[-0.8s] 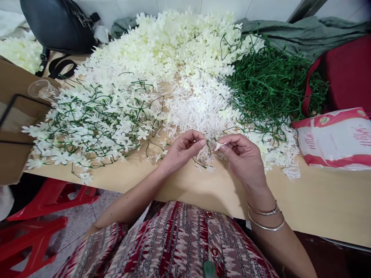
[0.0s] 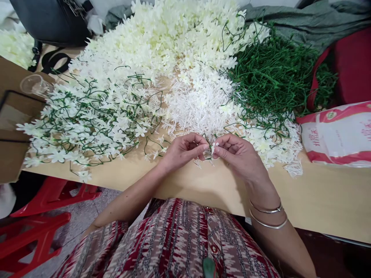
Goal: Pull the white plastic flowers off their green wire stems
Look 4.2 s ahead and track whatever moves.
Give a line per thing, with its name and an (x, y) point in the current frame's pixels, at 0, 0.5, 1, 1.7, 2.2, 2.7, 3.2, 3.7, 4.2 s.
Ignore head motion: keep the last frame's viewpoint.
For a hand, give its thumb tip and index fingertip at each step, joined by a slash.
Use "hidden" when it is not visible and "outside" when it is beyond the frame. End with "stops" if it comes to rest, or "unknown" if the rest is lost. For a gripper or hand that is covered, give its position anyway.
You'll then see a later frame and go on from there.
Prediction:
green forked wire stem: hidden hidden hidden hidden hidden (203, 139) (211, 145) (211, 146) (209, 148)
left hand: (214, 148)/(207, 149) (212, 148)/(206, 149) (212, 146)/(209, 147) (209, 146)/(207, 151) (211, 141)/(209, 146) (184, 126)/(180, 95) (209, 145)/(216, 140) (208, 144)/(211, 141) (210, 145)/(212, 144)
right hand: (211, 149)/(214, 148) (207, 147)/(212, 149) (210, 146)/(215, 145) (206, 147)/(211, 149) (220, 140)/(219, 139) (219, 139)/(220, 139) (217, 143)/(218, 147) (221, 151)/(222, 156) (222, 146)/(224, 145)

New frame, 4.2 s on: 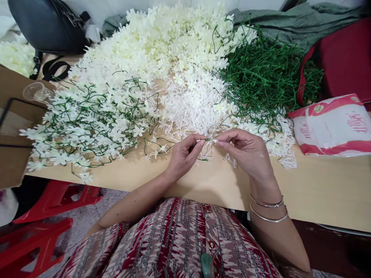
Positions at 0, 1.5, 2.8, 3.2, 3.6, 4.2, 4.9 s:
green forked wire stem: (205, 145) hidden (208, 156) (208, 156) (208, 156) (205, 156) (208, 146)
small white plastic flower: hidden (227, 132) (230, 128) (230, 128) (231, 129) (231, 133) (216, 139)
left hand: (205, 142)/(207, 142) (223, 136)/(225, 131) (233, 130)/(225, 131) (230, 131)/(224, 133) (227, 131)/(226, 130) (209, 148)/(206, 149) (212, 139)/(211, 139)
right hand: (216, 142)/(218, 141) (266, 118)/(272, 122) (232, 128)/(238, 133) (231, 128)/(239, 116) (231, 128)/(234, 130) (233, 127)/(237, 128) (215, 138)/(215, 139)

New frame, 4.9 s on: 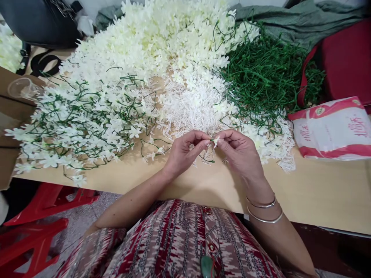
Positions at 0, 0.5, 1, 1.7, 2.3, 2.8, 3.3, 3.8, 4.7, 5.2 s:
green forked wire stem: (208, 149) (203, 150) (204, 151) (203, 153) (204, 152) (205, 152) (204, 152) (204, 152) (184, 173) (184, 173)
small white plastic flower: (216, 141) (211, 143) (214, 144) (212, 146) (209, 147) (214, 144) (214, 147) (212, 141) (199, 180) (199, 180)
left hand: (212, 142)/(210, 141) (210, 145)/(206, 140) (210, 144)/(208, 146) (210, 146)/(207, 149) (211, 147)/(206, 150) (212, 147)/(209, 148) (211, 147)/(210, 150) (207, 143)/(206, 144) (210, 167)/(209, 165) (217, 132)/(220, 126)
right hand: (215, 140)/(215, 141) (210, 144)/(212, 145) (213, 143)/(212, 143) (209, 147)/(214, 147) (207, 147)/(212, 147) (211, 146)/(215, 142) (210, 147)/(214, 147) (216, 143)/(219, 139) (229, 137)/(228, 139) (249, 126)/(249, 127)

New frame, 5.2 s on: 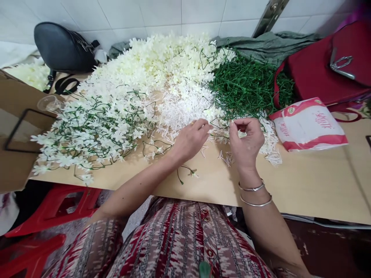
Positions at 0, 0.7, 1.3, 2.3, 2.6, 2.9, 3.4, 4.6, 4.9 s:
small white plastic flower: (209, 126) (201, 110) (204, 123) (184, 138) (170, 141) (170, 144) (185, 147) (184, 150) (184, 150)
left hand: (208, 132)/(211, 128) (207, 109)/(207, 112) (205, 130)/(205, 120) (191, 140)/(185, 139) (175, 140)/(172, 144) (171, 143)/(170, 148) (183, 148)/(184, 148) (184, 150)/(185, 152) (184, 147)/(181, 154)
right hand: (233, 124)/(233, 125) (226, 126)/(223, 126) (219, 130)/(221, 128) (211, 136)/(213, 134) (206, 141)/(206, 140) (194, 146)/(192, 141) (188, 145)/(190, 146) (187, 150)/(185, 147) (187, 149)/(186, 147)

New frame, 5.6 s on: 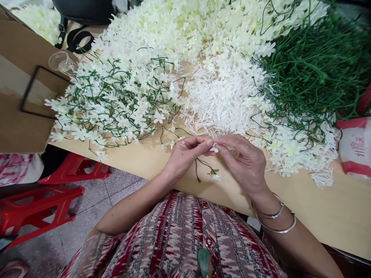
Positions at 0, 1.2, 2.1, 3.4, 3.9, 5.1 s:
small white plastic flower: (214, 148) (211, 140) (215, 133) (227, 134) (228, 133) (232, 135)
left hand: (216, 141)/(214, 146) (210, 134)/(205, 140) (220, 134)/(213, 131) (227, 134)/(227, 135) (227, 135)/(232, 131) (232, 138)/(239, 133)
right hand: (218, 147)/(211, 143) (267, 123)/(269, 114) (248, 135)/(246, 131) (227, 139)/(230, 137) (226, 138)/(228, 137) (233, 137)/(232, 137)

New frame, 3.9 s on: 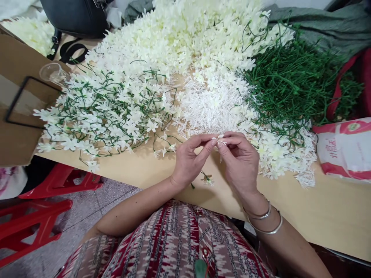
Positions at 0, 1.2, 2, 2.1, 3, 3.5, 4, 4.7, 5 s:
green forked wire stem: (201, 172) (201, 172) (201, 172) (201, 172) (195, 166) (210, 150) (210, 153) stops
small white plastic flower: (219, 141) (222, 142) (217, 142) (214, 142) (228, 140) (221, 149) (216, 152) (215, 155) (213, 155)
left hand: (217, 143)/(222, 138) (222, 146)/(228, 140) (213, 144)/(214, 141) (213, 145)/(213, 139) (198, 185)/(199, 185) (211, 151)/(211, 147) (210, 155)/(207, 146) (211, 157)/(209, 148) (211, 157)/(207, 151)
right hand: (217, 145)/(219, 145) (223, 144)/(222, 144) (215, 147)/(215, 140) (217, 146)/(216, 144) (229, 140)/(233, 138) (218, 148)/(218, 148) (214, 153)/(214, 152) (210, 154)/(213, 156) (209, 155)/(213, 157)

